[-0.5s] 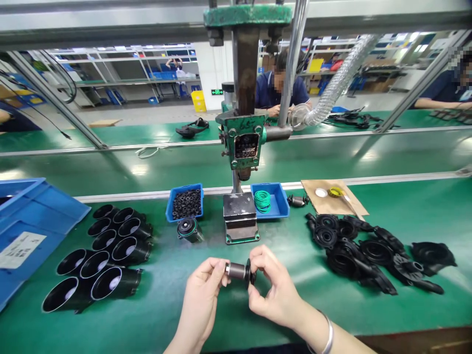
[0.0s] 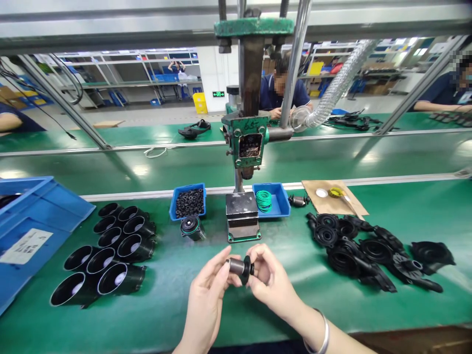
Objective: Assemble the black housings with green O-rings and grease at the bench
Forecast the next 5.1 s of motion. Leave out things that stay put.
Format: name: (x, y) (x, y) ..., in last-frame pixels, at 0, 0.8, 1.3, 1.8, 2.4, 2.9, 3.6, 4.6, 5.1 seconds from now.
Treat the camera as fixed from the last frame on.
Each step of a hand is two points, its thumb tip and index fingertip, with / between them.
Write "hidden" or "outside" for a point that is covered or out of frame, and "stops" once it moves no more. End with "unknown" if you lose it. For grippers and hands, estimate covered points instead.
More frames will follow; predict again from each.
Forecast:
metal rotor with black impeller disc: (240, 267) (226, 270) (230, 261) (250, 263) (257, 267) (256, 270) (258, 276) (246, 292) (244, 272)
black cylindrical housing: (121, 279) (121, 279) (121, 279) (180, 282) (196, 282) (201, 280) (204, 276) (218, 291) (224, 276)
left hand: (228, 267)/(228, 253) (213, 273)/(210, 280) (141, 285)/(143, 309) (180, 291)/(175, 285) (197, 294)/(183, 256) (210, 289)/(188, 258) (214, 270)/(188, 255) (220, 285)/(220, 276) (227, 284)/(223, 260)
right hand: (248, 283)/(254, 267) (238, 290)/(236, 282) (238, 266)/(240, 257) (259, 266)/(259, 260) (266, 269)/(266, 262) (267, 270)/(266, 264) (267, 278)/(266, 271) (248, 302)/(253, 284) (249, 284)/(241, 274)

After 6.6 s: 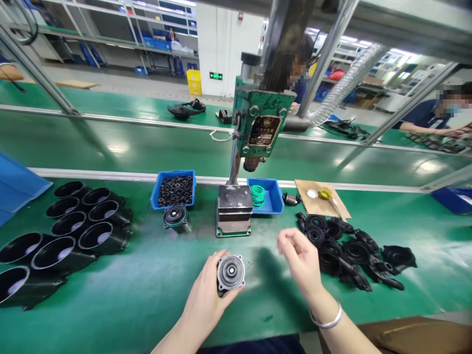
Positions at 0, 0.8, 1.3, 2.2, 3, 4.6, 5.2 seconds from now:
metal rotor with black impeller disc: (231, 271) (233, 270) (232, 269) (234, 270) (217, 278) (144, 225) (146, 212)
black cylindrical housing: (229, 276) (231, 274) (230, 273) (234, 273) (216, 283) (146, 231) (149, 217)
green O-ring: hidden hidden (264, 183) (233, 277) (218, 289) (146, 234) (147, 220)
left hand: (236, 284)/(225, 254) (233, 283)/(226, 253) (234, 284)/(226, 252) (217, 275)/(222, 277) (218, 294)/(222, 267) (159, 236)/(149, 218) (160, 223)/(143, 196)
right hand: (283, 235)/(279, 242) (259, 193)/(258, 197) (268, 184)/(267, 187) (242, 298)/(243, 278) (273, 264)/(268, 258) (312, 246)/(317, 235) (307, 246)/(310, 240)

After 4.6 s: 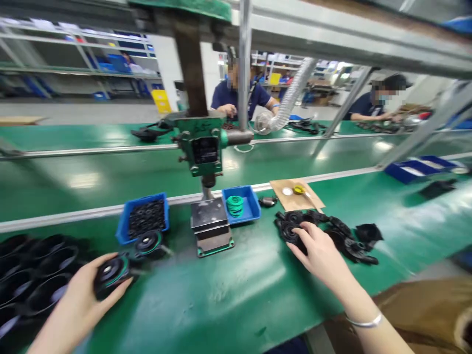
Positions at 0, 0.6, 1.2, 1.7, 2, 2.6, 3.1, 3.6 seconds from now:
metal rotor with black impeller disc: (110, 269) (112, 253) stops
black cylindrical housing: (113, 275) (115, 259) stops
black housing with rotor and green O-ring: (151, 246) (151, 246) (151, 246) (151, 246) (177, 237) (186, 283) (219, 287) (207, 295)
green O-ring: (114, 279) (114, 262) stops
black plastic cover with spout: (292, 233) (292, 233) (286, 237) (291, 237) (270, 254) (235, 278) (235, 254) (194, 278)
left hand: (131, 277)/(116, 259) (132, 261)/(106, 236) (159, 254)/(149, 230) (179, 256)/(161, 227) (184, 245)/(169, 220) (185, 298)/(175, 261) (223, 307)/(207, 267) (226, 306)/(209, 270)
right hand: (292, 243)/(294, 232) (288, 245)/(290, 237) (289, 245)/(289, 237) (289, 244)/(288, 236) (275, 265)/(278, 272) (247, 293)/(235, 280) (250, 261)/(250, 255) (222, 292)/(217, 278)

